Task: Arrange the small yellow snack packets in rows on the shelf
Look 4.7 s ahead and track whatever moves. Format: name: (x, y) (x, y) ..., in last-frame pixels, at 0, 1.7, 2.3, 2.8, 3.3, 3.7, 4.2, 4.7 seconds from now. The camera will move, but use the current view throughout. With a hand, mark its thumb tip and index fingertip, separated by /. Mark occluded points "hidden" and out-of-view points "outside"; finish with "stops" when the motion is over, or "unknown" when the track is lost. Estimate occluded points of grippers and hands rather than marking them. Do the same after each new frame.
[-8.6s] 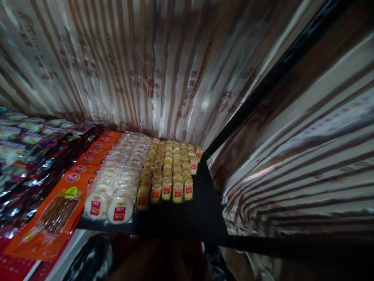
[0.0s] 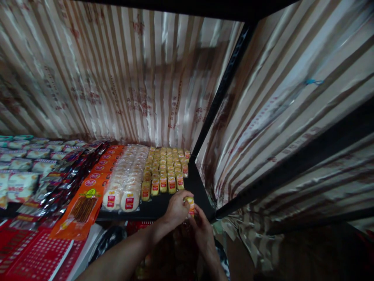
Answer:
small yellow snack packet: (190, 206) (186, 175) stops
small yellow snack packet: hidden hidden hidden hidden hidden hidden (157, 235) (180, 215)
left hand: (185, 203)/(193, 197) (198, 185)/(195, 177) (191, 250)/(191, 229) (155, 240)/(160, 239) (159, 240)/(159, 234) (153, 241)/(154, 234) (150, 233)/(153, 234) (175, 216)/(175, 203)
right hand: (189, 214)/(191, 204) (189, 181)/(188, 175) (186, 225)/(183, 215) (163, 247)/(160, 246) (165, 254)/(160, 257) (165, 243)/(160, 231) (163, 250)/(159, 233) (180, 226)/(184, 216)

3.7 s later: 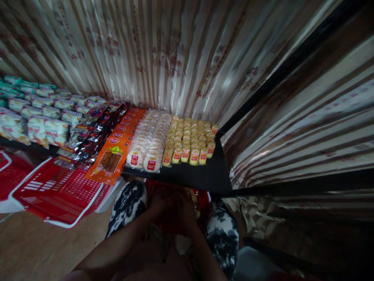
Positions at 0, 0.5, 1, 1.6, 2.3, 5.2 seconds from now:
small yellow snack packet: hidden (176, 197) (204, 187) (219, 154) (215, 155) (213, 158)
left hand: (170, 199)/(170, 194) (170, 194)/(173, 195) (200, 187)/(201, 175) (220, 170)/(223, 160) (216, 165)/(218, 159) (180, 204)/(185, 200)
right hand: (181, 203)/(176, 193) (181, 209)/(178, 195) (202, 196)/(206, 188) (218, 166)/(219, 159) (214, 164)/(215, 157) unknown

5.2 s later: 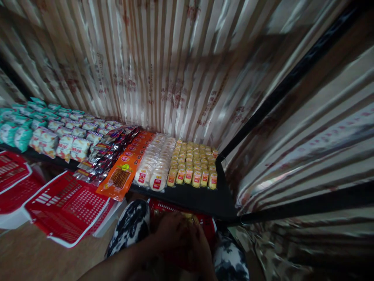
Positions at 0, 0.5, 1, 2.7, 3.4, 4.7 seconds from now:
small yellow snack packet: (189, 219) (200, 218) (216, 206) hidden hidden hidden
left hand: (183, 227)/(188, 223) (200, 213)/(204, 210) (220, 202)/(221, 196) unknown

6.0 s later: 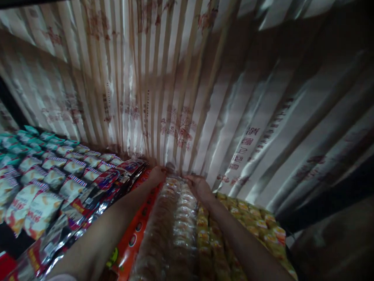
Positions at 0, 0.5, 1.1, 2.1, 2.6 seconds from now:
left hand: (165, 172)/(167, 172) (171, 176)/(172, 176) (167, 179)/(168, 181) (163, 182)/(166, 183) (160, 188)/(159, 191)
right hand: (188, 180)/(183, 179) (180, 177)/(177, 178) (178, 180)/(177, 181) (179, 184)/(176, 186) (175, 189)/(174, 191)

